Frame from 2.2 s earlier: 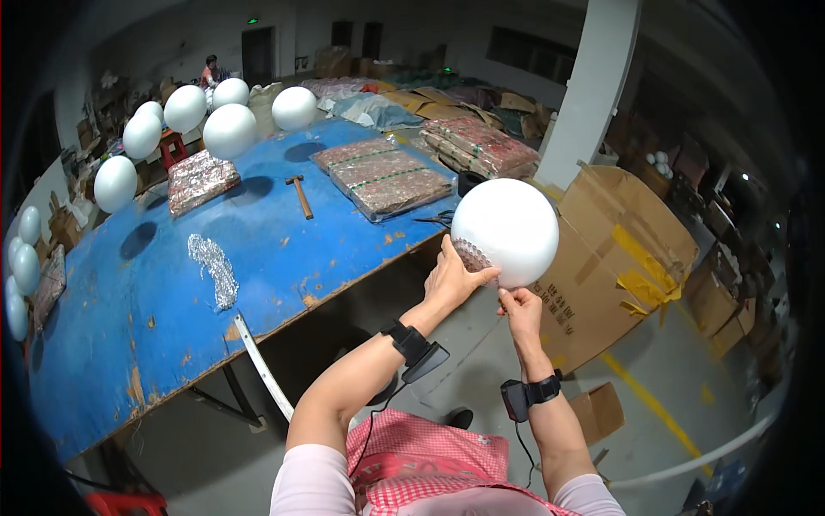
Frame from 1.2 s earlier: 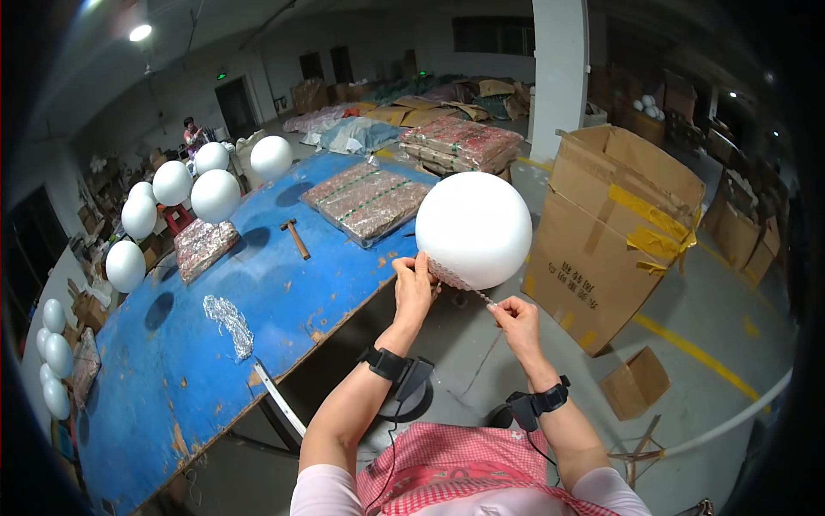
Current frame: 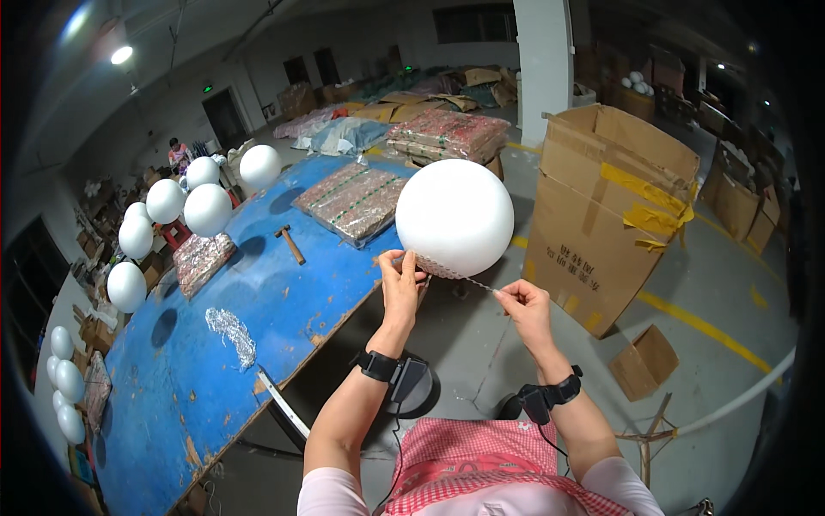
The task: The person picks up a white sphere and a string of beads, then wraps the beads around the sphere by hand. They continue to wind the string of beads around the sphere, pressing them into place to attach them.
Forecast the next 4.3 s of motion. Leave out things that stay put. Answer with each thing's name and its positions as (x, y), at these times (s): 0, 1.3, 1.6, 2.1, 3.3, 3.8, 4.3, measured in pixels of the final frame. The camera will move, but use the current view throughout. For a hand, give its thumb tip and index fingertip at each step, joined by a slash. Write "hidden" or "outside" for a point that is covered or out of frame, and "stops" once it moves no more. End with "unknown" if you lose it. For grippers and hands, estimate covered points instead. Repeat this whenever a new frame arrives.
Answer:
string of silver beads: (486, 286) (497, 277) (497, 269) (495, 272) (495, 278) (497, 281) (491, 284)
left hand: (411, 252)/(405, 253) (424, 256)/(409, 255) (416, 253)/(408, 254) (427, 253)/(404, 255) (430, 251)/(412, 258) (438, 254)/(413, 257) (436, 253)/(416, 252)
right hand: (498, 293)/(501, 299) (515, 280)/(518, 284) (514, 271)/(517, 275) (511, 277)/(515, 282) (504, 285)/(506, 289) (506, 286)/(510, 295) (499, 287)/(502, 296)

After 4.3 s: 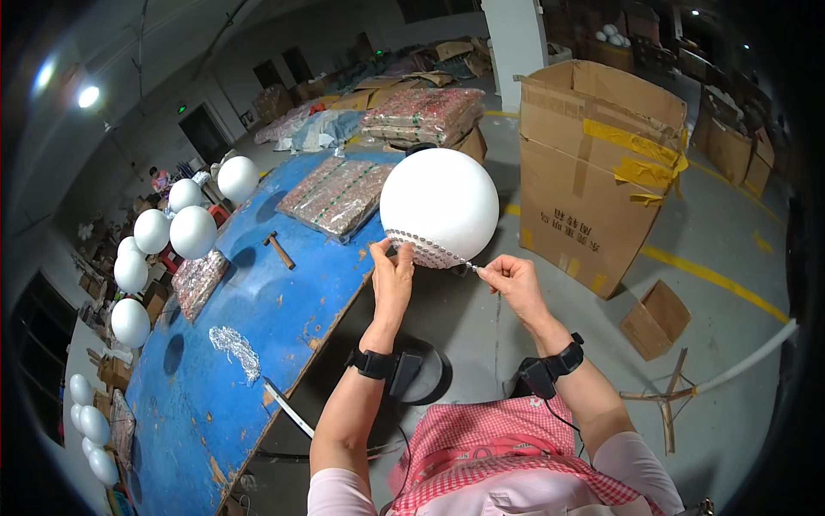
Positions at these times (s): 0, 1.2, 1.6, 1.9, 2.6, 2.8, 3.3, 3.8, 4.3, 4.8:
large white foam sphere: (440, 208) (442, 206) (438, 202) (438, 201) (430, 198) (430, 197) (424, 195) (425, 196) (422, 196) (418, 197)
string of silver beads: (472, 267) (470, 267) (467, 266) (471, 263) (470, 260) (474, 259) (477, 253) (484, 260) (484, 259) (480, 250)
left hand: (409, 242)/(392, 243) (417, 245)/(395, 243) (397, 238)/(396, 241) (397, 239)/(397, 241) (393, 239)/(391, 241) (399, 239)/(395, 240) (378, 236)/(389, 239) (391, 233)/(391, 236) (387, 234)/(378, 237) (383, 234)/(392, 240)
right hand: (480, 270)/(486, 278) (473, 275)/(477, 282) (474, 273)/(479, 278) (478, 270)/(484, 278) (482, 262)/(486, 267) (487, 261)/(491, 265) (492, 255)/(494, 259) (501, 264)/(503, 266) (499, 265)/(499, 277) (497, 251)/(494, 264)

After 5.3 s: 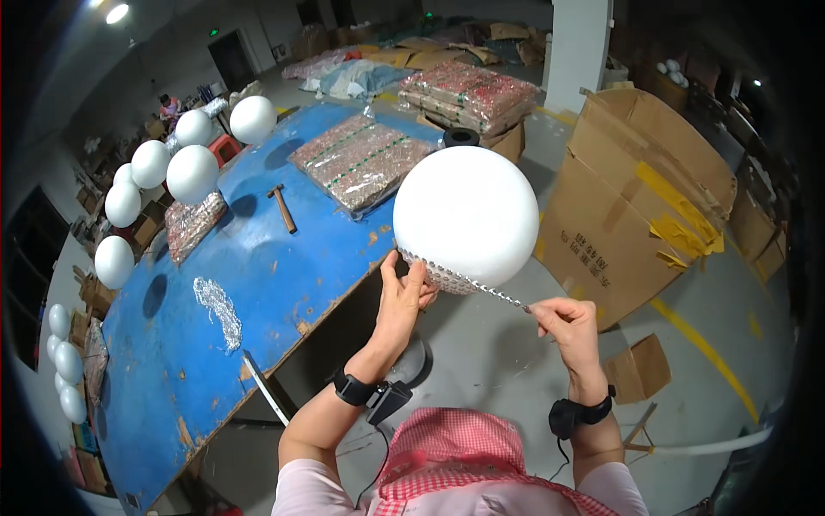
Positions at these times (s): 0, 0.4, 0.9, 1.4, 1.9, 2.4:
string of silver beads: (508, 299) (502, 293) (512, 297) (521, 302) (532, 307) (519, 300)
left hand: (417, 262)/(400, 255) (410, 258)/(410, 260) (426, 262)/(415, 260) (426, 256)/(410, 246) (444, 261)/(403, 244) (435, 256)/(405, 248)
right hand: (533, 312)/(528, 313) (517, 301)/(518, 305) (529, 309)/(530, 314) (546, 300)/(543, 303) (543, 325)/(539, 327) (537, 315)/(537, 322)

